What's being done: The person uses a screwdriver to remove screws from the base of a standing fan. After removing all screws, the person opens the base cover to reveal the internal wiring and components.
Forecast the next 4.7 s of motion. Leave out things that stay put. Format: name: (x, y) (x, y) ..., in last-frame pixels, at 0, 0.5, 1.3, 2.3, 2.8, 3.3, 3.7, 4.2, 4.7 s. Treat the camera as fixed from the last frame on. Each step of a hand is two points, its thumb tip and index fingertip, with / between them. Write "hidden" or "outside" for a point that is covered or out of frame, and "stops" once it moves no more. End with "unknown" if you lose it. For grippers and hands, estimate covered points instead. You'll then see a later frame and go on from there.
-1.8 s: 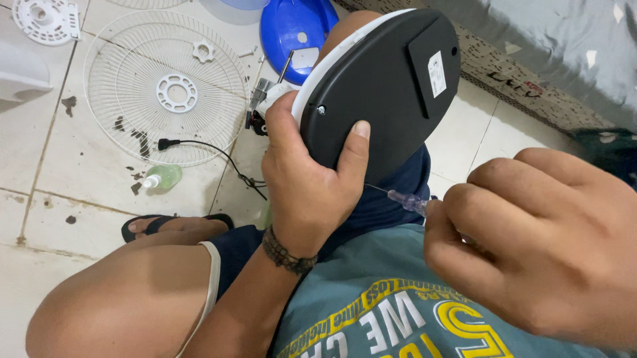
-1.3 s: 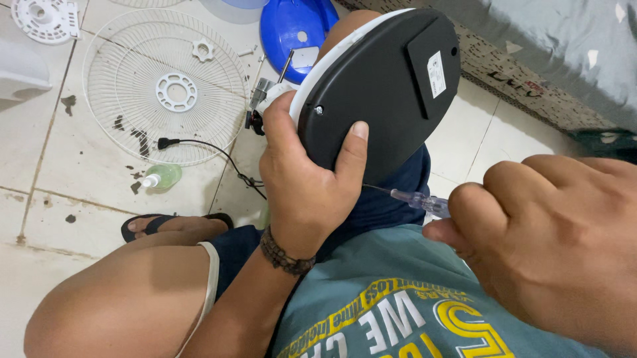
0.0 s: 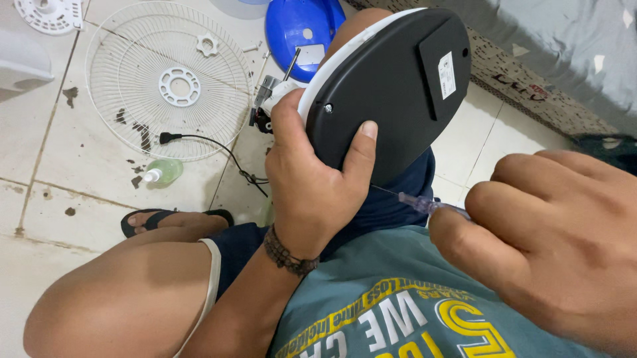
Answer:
clear purple screwdriver: (426, 206) (427, 211) (428, 209) (430, 204) (428, 213) (428, 206) (431, 207) (453, 197) (616, 55)
right hand: (471, 266)/(441, 220) (477, 297)/(451, 244) (454, 255)/(459, 215) (459, 251)/(459, 201) (472, 272)/(453, 246) (462, 271)/(441, 209) (473, 263)/(448, 227) (508, 236)/(502, 197) outside/(631, 120)

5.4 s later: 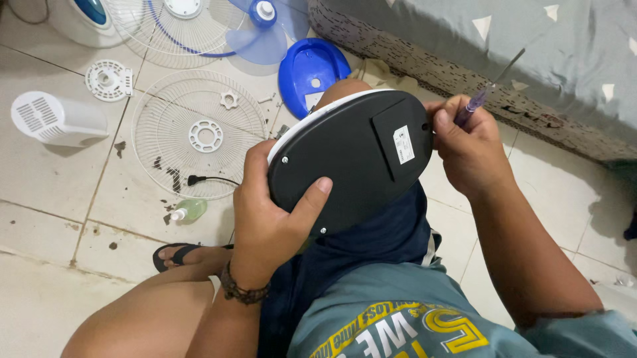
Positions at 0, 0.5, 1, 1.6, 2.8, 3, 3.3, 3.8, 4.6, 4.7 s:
fan body with black oval base: (350, 161) (353, 149) (345, 138) (341, 148) (320, 134) (316, 138) (316, 132) stops
clear purple screwdriver: (477, 101) (423, 69) (423, 79) (413, 62) (408, 80) (478, 89) (491, 148) (428, 221) (406, 219) (405, 220)
left hand: (324, 180)/(286, 144) (325, 157)/(299, 115) (327, 128)/(319, 73) (324, 132)/(326, 85) (334, 182)/(298, 144) (329, 183)/(293, 144) (333, 184)/(293, 148) (333, 187)/(288, 145) (332, 188)/(289, 149) (335, 187)/(291, 150)
right hand: (442, 114)/(444, 116) (389, 103)/(419, 94) (381, 107)/(409, 98) (357, 114)/(392, 101) (375, 107)/(388, 108) (452, 102)/(453, 116) (502, 177)/(507, 161) (448, 235)/(447, 212) (425, 242)/(435, 223) (420, 243)/(437, 228)

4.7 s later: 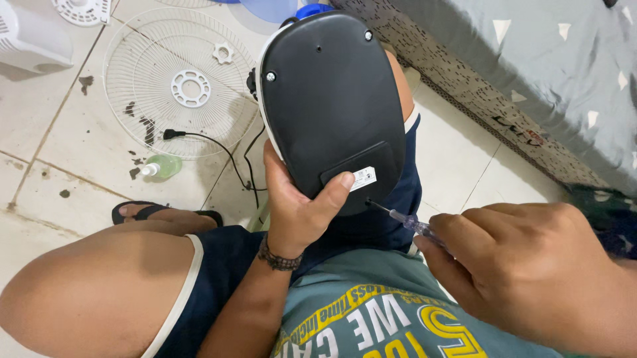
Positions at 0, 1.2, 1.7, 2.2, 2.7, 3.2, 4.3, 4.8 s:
fan body with black oval base: (333, 112) (326, 102) (326, 101) (327, 102) (332, 100) (328, 105) stops
clear purple screwdriver: (416, 225) (397, 202) (403, 214) (408, 219) (399, 201) (394, 201) (423, 218) (431, 209)
left hand: (346, 177)/(303, 127) (347, 167)/(296, 137) (349, 166)/(297, 135) (349, 169)/(300, 137) (352, 168)/(305, 138) (350, 168)/(300, 135) (359, 175)/(295, 133) (359, 173)/(297, 133)
right hand: (428, 251)/(449, 239) (436, 242)/(419, 213) (449, 255)/(433, 226) (406, 250)/(434, 238) (518, 244)/(470, 226) (493, 278)/(469, 254) (427, 256)/(458, 216) (449, 209)/(449, 235)

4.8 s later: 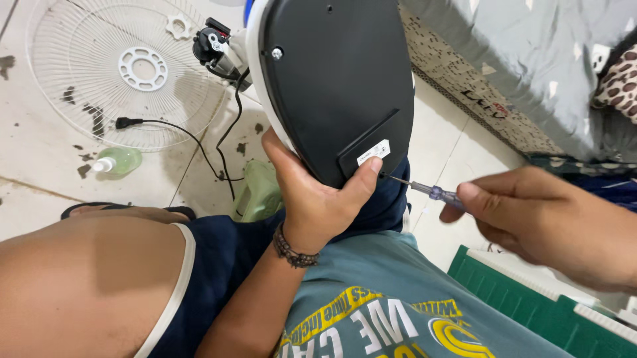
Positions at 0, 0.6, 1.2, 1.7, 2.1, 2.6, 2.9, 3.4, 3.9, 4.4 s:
clear purple screwdriver: (441, 195) (424, 197) (412, 193) (409, 191) (408, 190) (407, 189) (423, 189) (414, 186) (413, 187) (428, 184)
right hand: (462, 193)/(459, 219) (430, 218)/(461, 224) (468, 212)/(480, 219) (460, 210)/(448, 186) (448, 211)/(434, 181) (431, 203)/(440, 191) (443, 213)/(483, 207) (451, 200)/(453, 182) (443, 201)/(444, 187) (444, 210)/(477, 207)

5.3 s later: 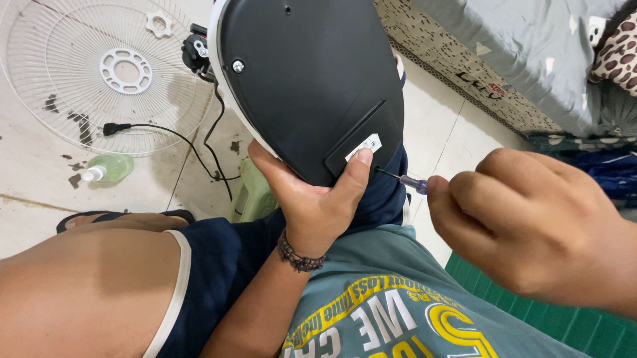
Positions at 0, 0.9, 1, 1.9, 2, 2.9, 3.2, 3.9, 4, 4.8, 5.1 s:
clear purple screwdriver: (419, 185) (428, 190) (427, 188) (426, 187) (426, 186) (423, 188) (436, 192) (435, 189) stops
right hand: (447, 205)/(434, 191) (467, 220)/(453, 197) (448, 219)/(450, 190) (482, 218)/(473, 196) (482, 221)/(468, 196) (474, 236)/(466, 206) (478, 249)/(468, 218) (456, 228)/(489, 208) (449, 228)/(480, 209) (483, 233)/(467, 211) (468, 233)/(459, 198)

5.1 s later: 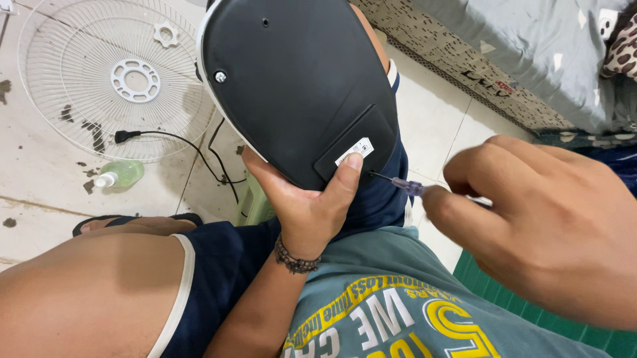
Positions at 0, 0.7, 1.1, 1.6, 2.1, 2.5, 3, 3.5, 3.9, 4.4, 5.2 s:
clear purple screwdriver: (414, 188) (414, 189) (423, 193) (421, 190) (425, 201) (434, 199) (429, 200) (425, 196) (422, 202) (429, 207) (429, 208)
right hand: (450, 231)/(440, 196) (466, 230)/(447, 209) (462, 246)/(446, 216) (451, 238)/(443, 198) (474, 237)/(454, 222) (457, 245)/(457, 190) (450, 242)/(461, 220) (452, 238)/(445, 195) (439, 243)/(456, 217) (466, 257)/(436, 219) (469, 274)/(438, 229)

